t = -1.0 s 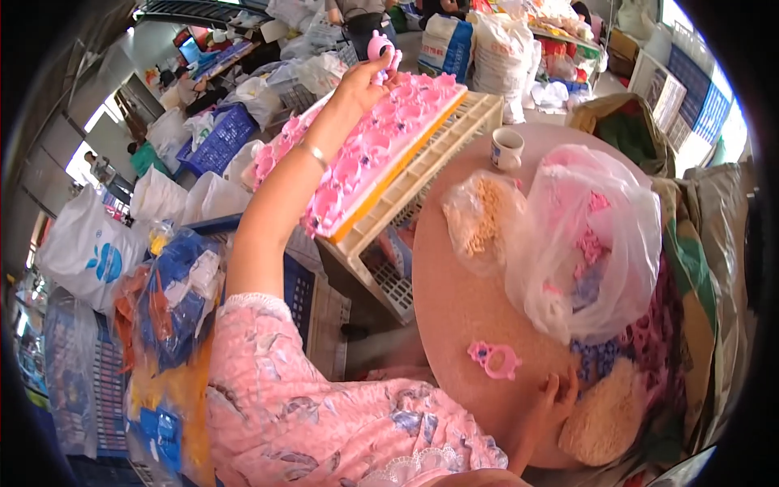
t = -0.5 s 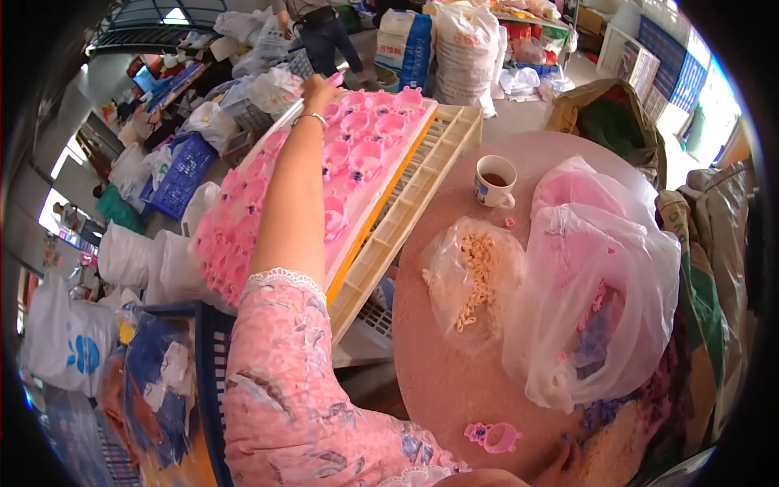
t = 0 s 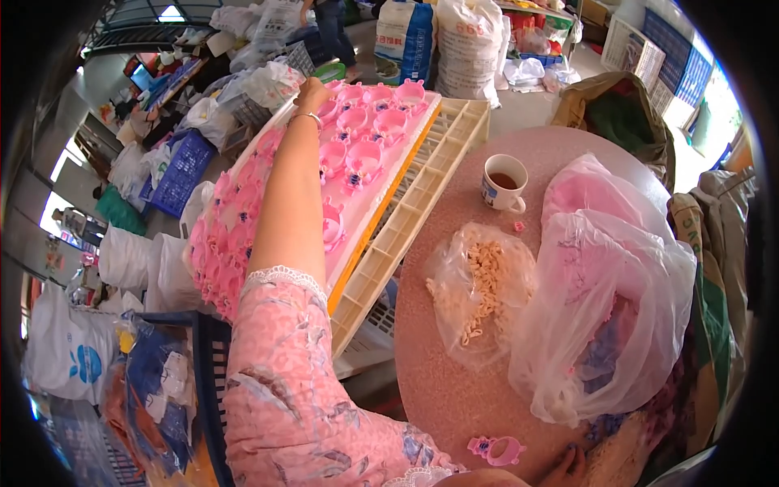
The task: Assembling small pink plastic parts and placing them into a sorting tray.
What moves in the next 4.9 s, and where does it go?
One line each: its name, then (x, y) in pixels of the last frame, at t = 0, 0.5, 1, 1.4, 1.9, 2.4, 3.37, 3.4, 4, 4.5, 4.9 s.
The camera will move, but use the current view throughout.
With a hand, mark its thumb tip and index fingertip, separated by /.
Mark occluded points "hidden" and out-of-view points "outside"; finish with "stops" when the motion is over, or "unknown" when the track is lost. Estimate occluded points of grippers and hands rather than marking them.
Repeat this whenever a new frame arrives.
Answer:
pink plastic bear-shaped shell: (497, 450) (497, 450) (497, 450) (498, 447) (485, 435) (486, 431) (500, 437) (500, 438) (502, 448) stops
left hand: (339, 94)/(317, 85) (342, 76)/(328, 77) (380, 353)/(412, 329) (473, 454)/(493, 433) (469, 442)/(476, 420) (477, 440)/(479, 420) (487, 444)/(497, 421) (488, 445)/(497, 421) (492, 455)/(505, 431) stops
right hand: (574, 448)/(578, 444) (576, 466)/(588, 461) (545, 462)/(556, 452) (552, 457)/(561, 447) (542, 441)/(547, 428) (490, 333)/(487, 325) (517, 454)/(510, 444) (518, 455)/(512, 446) (518, 459)/(516, 452) (511, 456)/(516, 448) (510, 455)/(512, 451)

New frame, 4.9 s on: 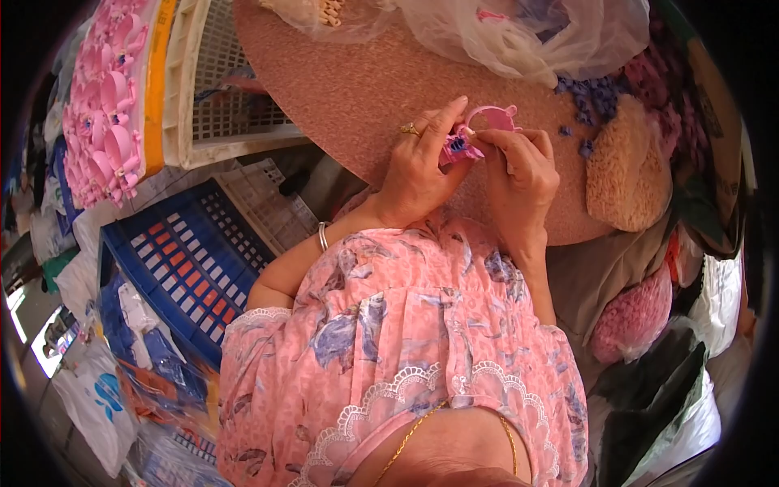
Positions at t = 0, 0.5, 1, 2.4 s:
pink plastic bear-shaped shell: (476, 133) (511, 103) (497, 99) (492, 93)
left hand: (467, 155)/(463, 100) (501, 131)/(509, 67) (494, 124)/(482, 42) (486, 125)/(475, 55)
right hand: (486, 143)/(484, 132) (513, 113)/(509, 97) (521, 112)/(524, 93) (491, 119)/(478, 93)

